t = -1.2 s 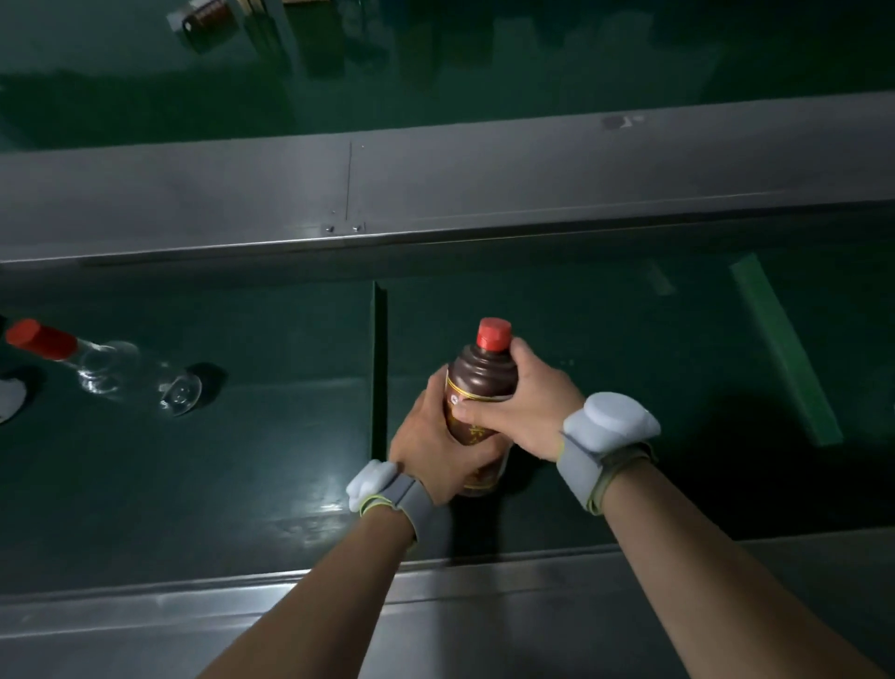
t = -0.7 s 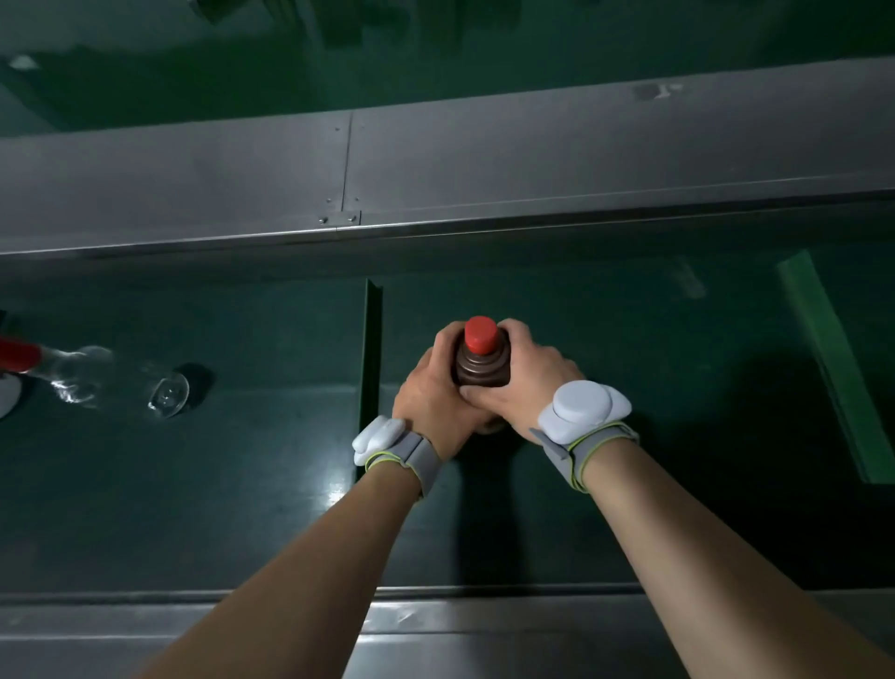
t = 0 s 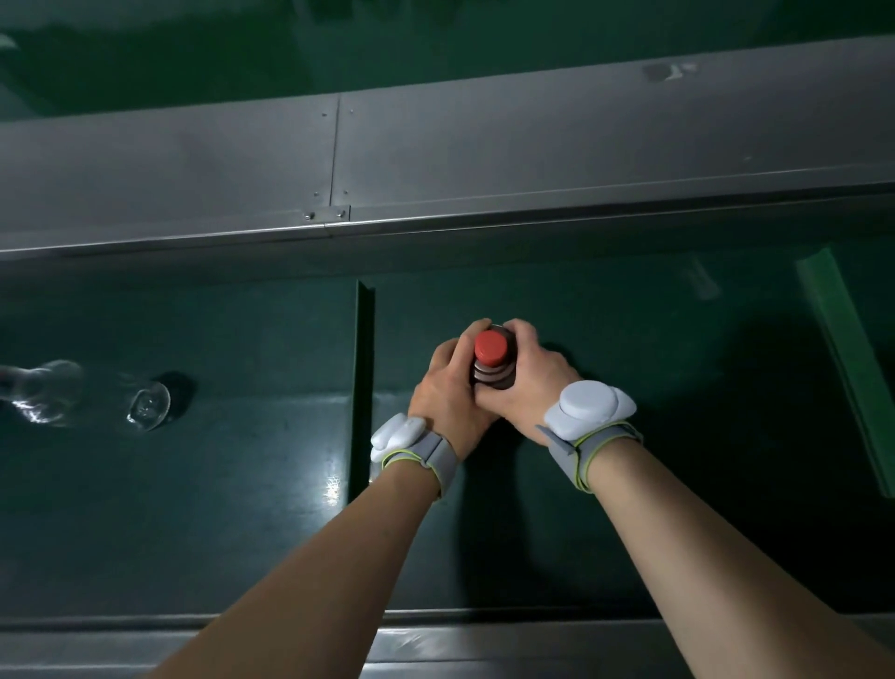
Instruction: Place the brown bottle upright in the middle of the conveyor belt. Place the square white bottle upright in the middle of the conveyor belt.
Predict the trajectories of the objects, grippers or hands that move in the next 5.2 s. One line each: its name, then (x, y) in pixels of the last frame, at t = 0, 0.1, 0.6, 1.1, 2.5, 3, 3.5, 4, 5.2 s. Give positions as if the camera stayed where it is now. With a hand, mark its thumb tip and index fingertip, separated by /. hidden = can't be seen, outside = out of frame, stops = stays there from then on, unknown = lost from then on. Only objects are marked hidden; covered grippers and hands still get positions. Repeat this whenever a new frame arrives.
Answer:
left hand: (503, 393)/(491, 321) (501, 392)/(489, 317) (493, 392)/(455, 314) (507, 444)/(496, 394) outside outside outside outside outside
right hand: (472, 384)/(501, 325) (470, 385)/(496, 327) (492, 384)/(519, 317) (523, 451)/(522, 386) outside outside outside outside outside

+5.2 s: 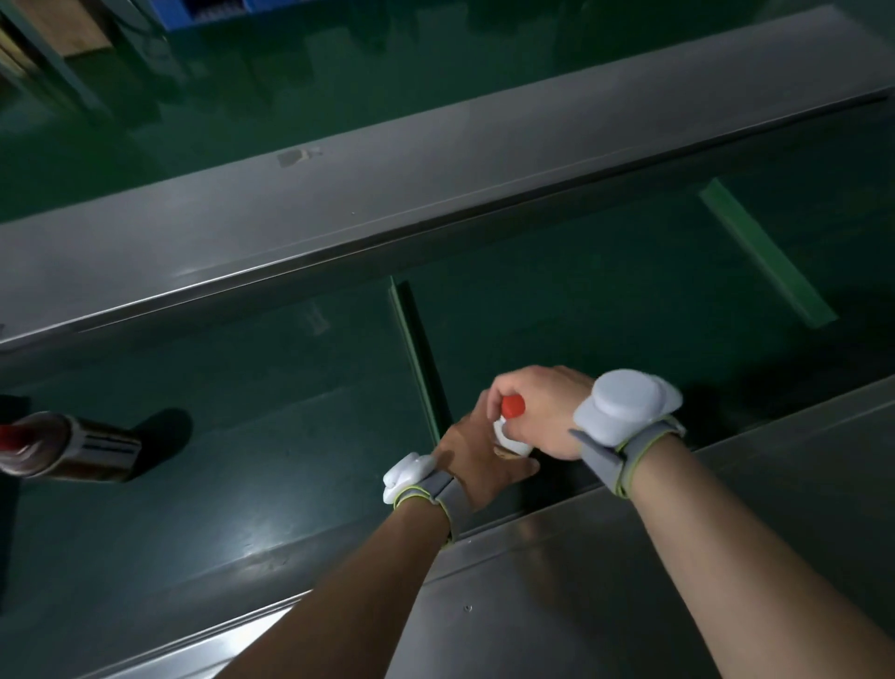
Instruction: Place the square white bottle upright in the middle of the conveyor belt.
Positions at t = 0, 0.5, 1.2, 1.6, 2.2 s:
square white bottle with red cap: (513, 434) (436, 473) (488, 346) (493, 325) (499, 324)
left hand: (537, 460)/(512, 401) (456, 466)/(429, 435) (508, 349)/(484, 333) (504, 324)/(487, 316) (511, 326)/(493, 323)
right hand: (510, 422)/(481, 417) (368, 364)/(430, 403) (476, 328)/(491, 312) (493, 307)/(503, 291) (501, 313)/(508, 293)

